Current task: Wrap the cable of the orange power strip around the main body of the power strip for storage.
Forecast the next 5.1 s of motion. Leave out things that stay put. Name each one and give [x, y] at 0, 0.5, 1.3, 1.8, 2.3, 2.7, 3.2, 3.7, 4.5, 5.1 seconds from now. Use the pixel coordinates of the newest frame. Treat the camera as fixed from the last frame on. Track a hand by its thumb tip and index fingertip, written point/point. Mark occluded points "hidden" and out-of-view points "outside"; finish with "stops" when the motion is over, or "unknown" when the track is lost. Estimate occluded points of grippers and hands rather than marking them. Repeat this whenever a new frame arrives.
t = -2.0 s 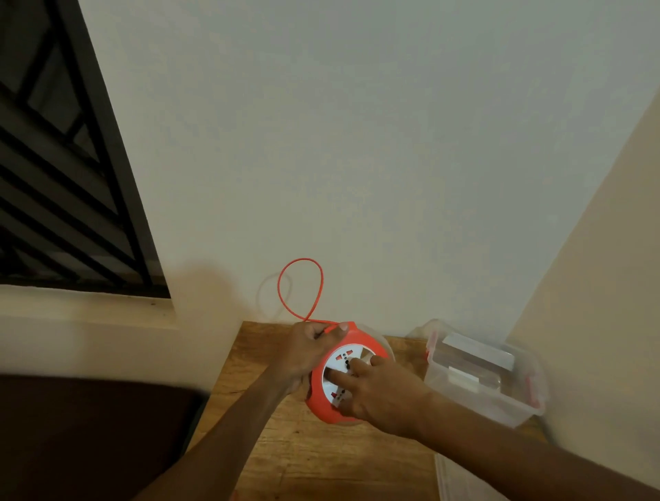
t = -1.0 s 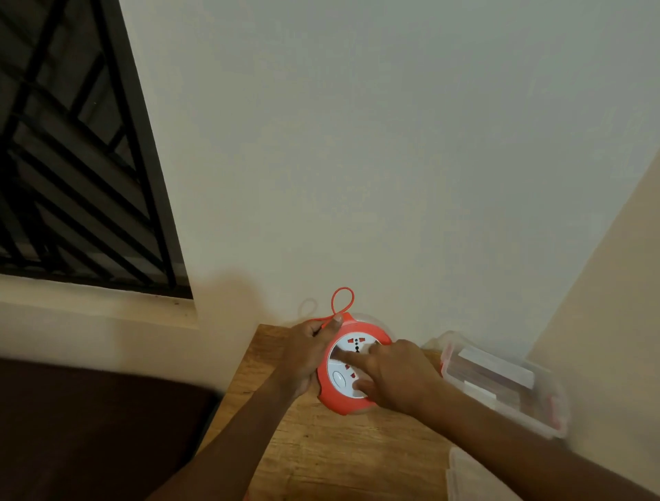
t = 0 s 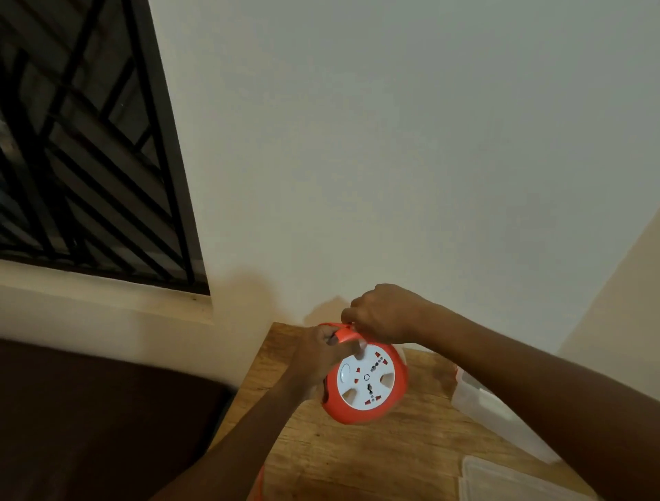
orange round power strip reel: [366, 377] [357, 394] [339, 411] [365, 395] [373, 396] [373, 379] [366, 381] [360, 396] [368, 355] [366, 367]
left hand: [366, 346]/[358, 340] [354, 358]/[351, 351] [332, 367]/[331, 375] [357, 344]/[361, 356] [364, 341]/[369, 354] [352, 335]/[361, 343] [352, 335]/[357, 342] [354, 345]/[358, 354] [345, 317]/[351, 323] [346, 321]/[352, 329]
right hand: [353, 326]/[353, 317] [345, 258]/[341, 254] [391, 262]/[387, 254] [371, 406]/[353, 394] [392, 417]/[356, 400] [360, 390]/[354, 347] [390, 421]/[365, 388] [393, 415]/[345, 396] [344, 355]/[365, 324] [391, 397]/[366, 384]

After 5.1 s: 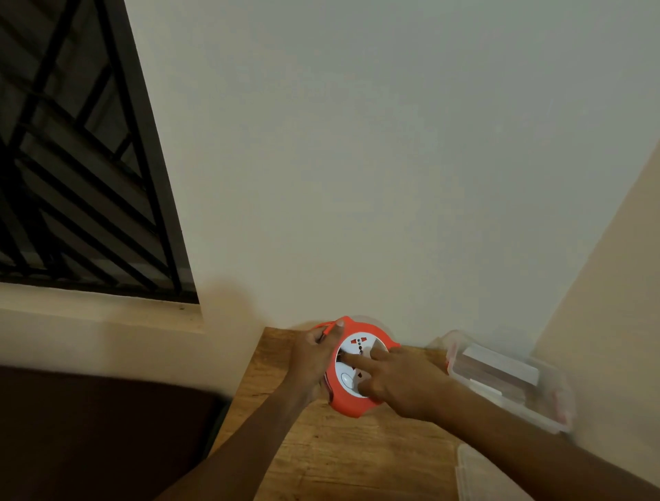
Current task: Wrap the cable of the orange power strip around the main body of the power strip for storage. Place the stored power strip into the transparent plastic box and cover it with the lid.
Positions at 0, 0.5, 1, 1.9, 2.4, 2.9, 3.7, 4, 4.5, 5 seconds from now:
orange round power strip reel: [362, 366] [361, 373] [366, 349] [355, 377] [352, 371] [359, 352] [338, 354] [316, 357] [298, 369] [301, 368]
left hand: [340, 322]/[346, 329] [351, 322]/[356, 332] [345, 306]/[351, 310] [353, 323]/[359, 335] [350, 316]/[355, 329] [346, 303]/[352, 316] [313, 315]/[322, 325] [292, 337]/[302, 338] [275, 361]/[279, 359] [282, 361]/[280, 355]
right hand: [387, 393]/[362, 382] [376, 393]/[351, 383] [363, 365]/[343, 322] [398, 399]/[359, 390] [397, 394]/[351, 380] [365, 376]/[334, 337] [372, 361]/[373, 348] [346, 364]/[350, 355] [324, 371]/[330, 363] [325, 376]/[328, 369]

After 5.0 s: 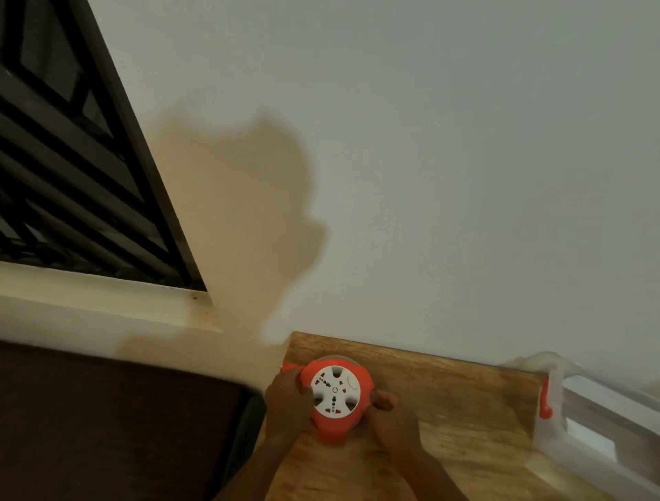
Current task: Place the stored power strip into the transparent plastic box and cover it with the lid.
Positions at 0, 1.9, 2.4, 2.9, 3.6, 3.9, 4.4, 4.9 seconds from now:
transparent plastic box with red latches: [603, 432] [621, 443] [509, 432] [462, 406] stops
left hand: [310, 385]/[308, 375] [554, 445]/[535, 423] [439, 452]/[435, 433] [405, 422]/[398, 411] [383, 434]/[381, 427] [380, 489]/[369, 470] outside/[375, 466] outside/[361, 467]
right hand: [367, 407]/[370, 394] outside outside outside outside outside outside outside

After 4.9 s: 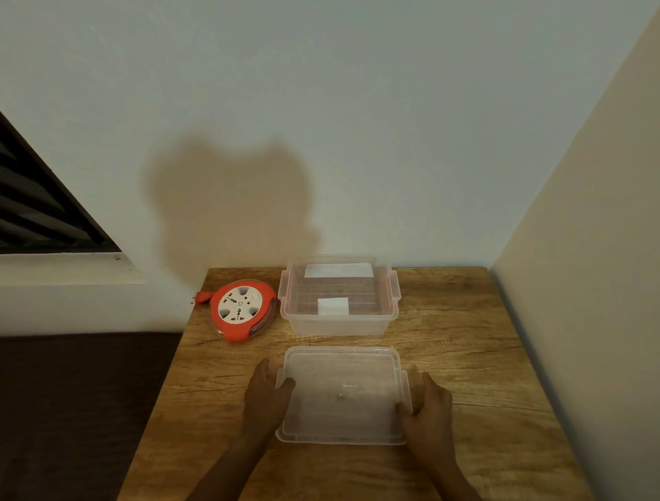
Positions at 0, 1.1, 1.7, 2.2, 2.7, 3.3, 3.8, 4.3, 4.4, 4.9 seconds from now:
orange round power strip reel: [242, 307] [236, 304] [198, 300] [319, 253] [348, 293] [344, 296] stops
transparent plastic lid: [342, 396] [342, 381] [342, 381] [342, 381] [342, 381] [342, 381] [342, 381] [342, 392] [341, 393] [337, 378]
left hand: [291, 376]/[266, 357] [232, 292]/[223, 280] [193, 283]/[187, 296] [298, 257]/[292, 235] [326, 299]/[331, 283] [321, 301]/[325, 289] [315, 290]/[309, 272] [278, 383]/[280, 370] [282, 383]/[286, 373] [264, 359]/[270, 355]
right hand: [399, 404]/[420, 376] [241, 326]/[261, 300] [215, 307]/[237, 297] [346, 247]/[360, 241] [367, 291]/[376, 290] [359, 298]/[371, 288] [387, 293]/[399, 280] [403, 375]/[396, 377] [400, 378]/[394, 379] [412, 372]/[404, 366]

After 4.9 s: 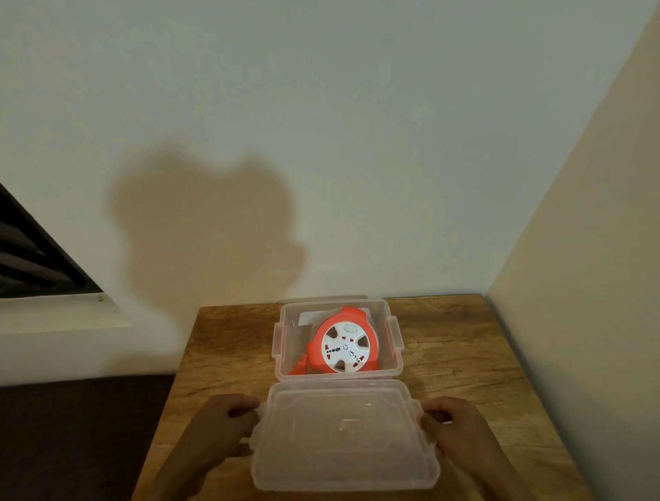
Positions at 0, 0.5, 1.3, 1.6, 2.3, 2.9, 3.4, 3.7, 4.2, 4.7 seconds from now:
transparent plastic lid: [343, 434] [349, 359] [339, 279] [343, 279] [338, 337] [340, 353] [335, 353] [338, 355] stops
left hand: [263, 413]/[268, 408] [262, 360]/[274, 343] [269, 280]/[266, 267] [263, 285]/[266, 273] [277, 324]/[279, 315] [272, 342]/[281, 334] [268, 357]/[276, 354] [273, 359]/[279, 352] [271, 361]/[280, 351] [273, 358]/[272, 342]
right hand: [420, 419]/[411, 414] [424, 340]/[417, 334] [408, 273]/[405, 265] [415, 270]/[409, 269] [387, 327]/[394, 306] [394, 342]/[399, 324] [386, 345]/[394, 327] [390, 346]/[395, 330] [401, 347]/[389, 346] [396, 340]/[407, 322]

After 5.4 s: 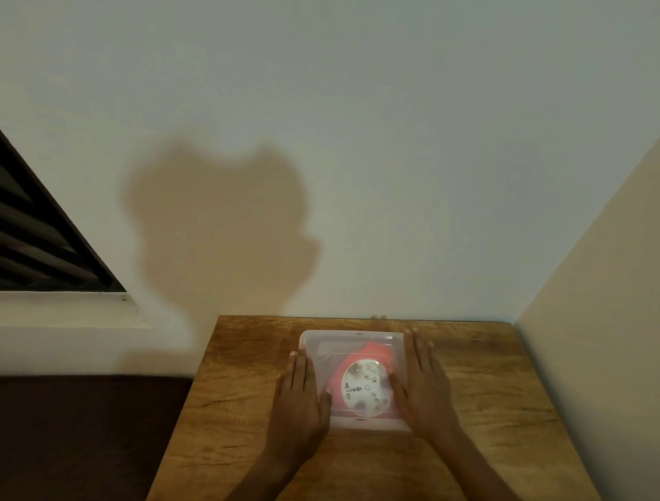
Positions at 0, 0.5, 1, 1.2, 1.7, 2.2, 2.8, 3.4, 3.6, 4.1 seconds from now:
orange round power strip reel: [366, 385] [366, 385] [366, 385] [366, 385] [366, 385] [385, 386] [512, 336] [508, 334] stops
transparent plastic box with red latches: [357, 386] [357, 386] [360, 388] [360, 389] [357, 389] [377, 386] [500, 339] [496, 336] [496, 337] [496, 341]
transparent plastic lid: [357, 379] [360, 380] [358, 379] [356, 379] [357, 379] [374, 376] [492, 328] [491, 327] [493, 328] [498, 331]
left hand: [327, 385]/[306, 351] [313, 376]/[284, 360] [315, 382]/[310, 384] [316, 382]/[308, 383] [304, 378]/[300, 368] [308, 367]/[318, 372] [428, 336]/[435, 336] [434, 338]/[442, 331] [434, 334]/[446, 334] [425, 319]/[406, 296]
right hand: [389, 367]/[409, 334] [414, 386]/[407, 389] [418, 379]/[419, 366] [417, 376]/[418, 364] [420, 379]/[423, 362] [439, 384]/[435, 367] [561, 336]/[546, 328] [550, 333]/[537, 325] [552, 336]/[539, 330] [539, 351]/[564, 326]

